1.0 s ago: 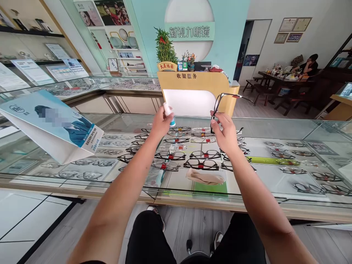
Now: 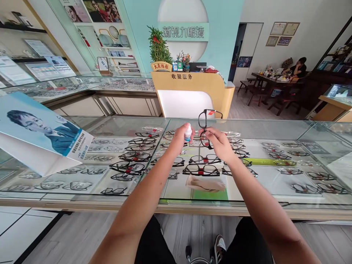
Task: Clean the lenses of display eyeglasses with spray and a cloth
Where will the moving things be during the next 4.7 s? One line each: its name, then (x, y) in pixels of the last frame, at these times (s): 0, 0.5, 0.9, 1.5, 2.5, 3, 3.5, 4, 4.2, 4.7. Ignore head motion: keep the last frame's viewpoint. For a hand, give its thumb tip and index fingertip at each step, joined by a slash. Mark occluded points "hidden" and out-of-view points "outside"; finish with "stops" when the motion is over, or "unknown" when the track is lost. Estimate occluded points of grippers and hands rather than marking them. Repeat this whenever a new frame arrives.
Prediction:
black-framed eyeglasses: (205, 128) (200, 133) (210, 125) (211, 125) (210, 125) (218, 120) (218, 120) (222, 119) (220, 120) (212, 124)
small white spray bottle: (188, 133) (188, 134) (195, 137) (169, 125) (160, 135) stops
beige cleaning cloth: (206, 184) (206, 184) (206, 184) (206, 184) (206, 184) (206, 184) (213, 184) (198, 146) (196, 141) (200, 142)
left hand: (189, 120)/(192, 135) (190, 121)/(193, 134) (199, 128)/(196, 141) (175, 121)/(174, 126) (163, 138)/(157, 130) (208, 164)/(206, 161) (214, 178)/(209, 178) (202, 131)/(201, 132) (196, 126)/(197, 128) (201, 131)/(204, 137)
right hand: (205, 131)/(198, 135) (201, 135)/(196, 141) (210, 125)/(203, 130) (212, 125)/(203, 129) (211, 126)/(203, 130) (219, 119)/(210, 123) (219, 118)/(211, 124) (223, 118)/(215, 122) (221, 119)/(212, 124) (213, 124)/(208, 129)

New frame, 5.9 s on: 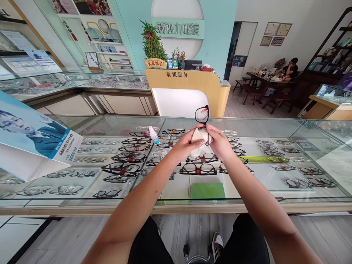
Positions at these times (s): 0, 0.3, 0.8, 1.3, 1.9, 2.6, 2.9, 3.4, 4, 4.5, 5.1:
left hand: (206, 141)/(205, 128) (207, 140)/(206, 136) (206, 139)/(203, 130) (201, 132)/(199, 129) (198, 129)/(203, 132) (201, 131)/(200, 134) (203, 134)/(200, 132) (207, 141)/(206, 135) (203, 135)/(206, 136) (200, 132)/(204, 131) (203, 134)/(202, 141)
right hand: (205, 125)/(199, 129) (204, 127)/(198, 131) (203, 129)/(197, 130) (200, 131)/(190, 131) (203, 128)/(199, 132) (200, 131)/(192, 133) (200, 131)/(194, 136) (203, 128)/(203, 134) (206, 126)/(203, 132) (203, 129)/(197, 135) (200, 130)/(192, 136)

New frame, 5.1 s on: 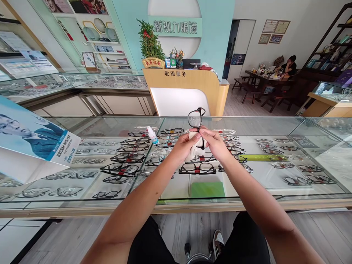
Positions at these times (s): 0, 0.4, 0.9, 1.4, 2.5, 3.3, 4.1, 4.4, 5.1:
black-framed eyeglasses: (199, 129) (198, 129) (201, 127) (202, 127) (196, 134) (197, 135) (196, 135) stops
beige cleaning cloth: (195, 143) (196, 143) (197, 141) (196, 142) (183, 138) (187, 136) (188, 136) (187, 137) (186, 140)
left hand: (201, 134)/(201, 140) (204, 137)/(200, 142) (208, 143)/(204, 132) (207, 139)/(202, 138) (181, 119)/(187, 127) (190, 127)/(189, 132) (194, 131)/(192, 131) (190, 126)/(189, 133) (191, 125)/(188, 135)
right hand: (198, 129)/(191, 136) (198, 130)/(193, 138) (202, 127)/(200, 135) (202, 127)/(196, 134) (197, 133)/(192, 140) (197, 133)/(194, 141) (197, 134)/(194, 141) (196, 135)/(193, 142) (193, 137)/(192, 146)

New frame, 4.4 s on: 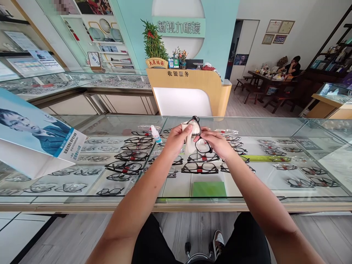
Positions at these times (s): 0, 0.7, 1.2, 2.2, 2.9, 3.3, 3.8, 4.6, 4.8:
left hand: (194, 125)/(192, 132) (194, 124)/(191, 134) (199, 131)/(193, 132) (193, 122)/(189, 134) (195, 129)/(193, 129) (201, 132)/(195, 131) (191, 122)/(191, 133) (200, 129)/(193, 132) (191, 121)/(191, 132)
right hand: (199, 135)/(196, 141) (196, 136)/(195, 145) (198, 135)/(196, 143) (194, 138)/(190, 148) (199, 133)/(196, 142) (197, 134)/(196, 144) (195, 136)/(193, 146) (196, 136)/(193, 147) (194, 137)/(190, 146)

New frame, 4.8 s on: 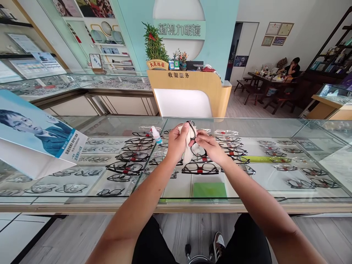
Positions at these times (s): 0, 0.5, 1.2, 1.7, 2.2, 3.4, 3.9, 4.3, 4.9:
black-framed eyeglasses: (195, 139) (209, 125) (210, 136) (203, 127) (198, 79) (212, 73) (212, 74) (213, 75) (215, 77)
beige cleaning cloth: (188, 141) (186, 139) (190, 137) (180, 133) (157, 99) (175, 93) (178, 94) (179, 95) (182, 97)
left hand: (191, 122)/(192, 133) (185, 119)/(187, 125) (203, 141)/(198, 121) (196, 132)/(183, 116) (189, 98)/(155, 63) (199, 92)/(173, 54) (200, 92)/(177, 55) (201, 92)/(179, 57) (205, 96)/(180, 57)
right hand: (195, 137)/(191, 147) (211, 123)/(203, 132) (212, 133)/(211, 148) (219, 126)/(218, 117) (215, 102)/(233, 56) (228, 93)/(245, 51) (224, 91)/(240, 56) (225, 92)/(240, 57) (222, 92)/(237, 63)

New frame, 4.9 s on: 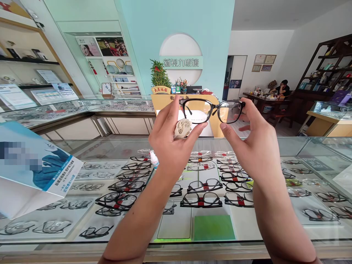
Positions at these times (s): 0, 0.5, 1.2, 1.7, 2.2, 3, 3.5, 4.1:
black-framed eyeglasses: (213, 110) (214, 111) (215, 111) (214, 110) (207, 108) (209, 110) (207, 109) (196, 110)
beige cleaning cloth: (183, 128) (183, 130) (185, 130) (182, 129) (180, 125) (182, 129) (182, 129) (171, 125)
left hand: (205, 126)/(181, 95) (206, 125)/(182, 95) (206, 124)/(187, 97) (204, 125)/(181, 96) (198, 121)/(180, 96) (199, 124)/(179, 97) (202, 122)/(177, 95) (195, 118)/(167, 91)
right hand: (221, 124)/(233, 97) (221, 124)/(231, 100) (221, 124)/(228, 106) (220, 124)/(230, 100) (222, 125)/(232, 93) (219, 124)/(230, 96) (219, 127)/(232, 92) (237, 114)/(232, 100)

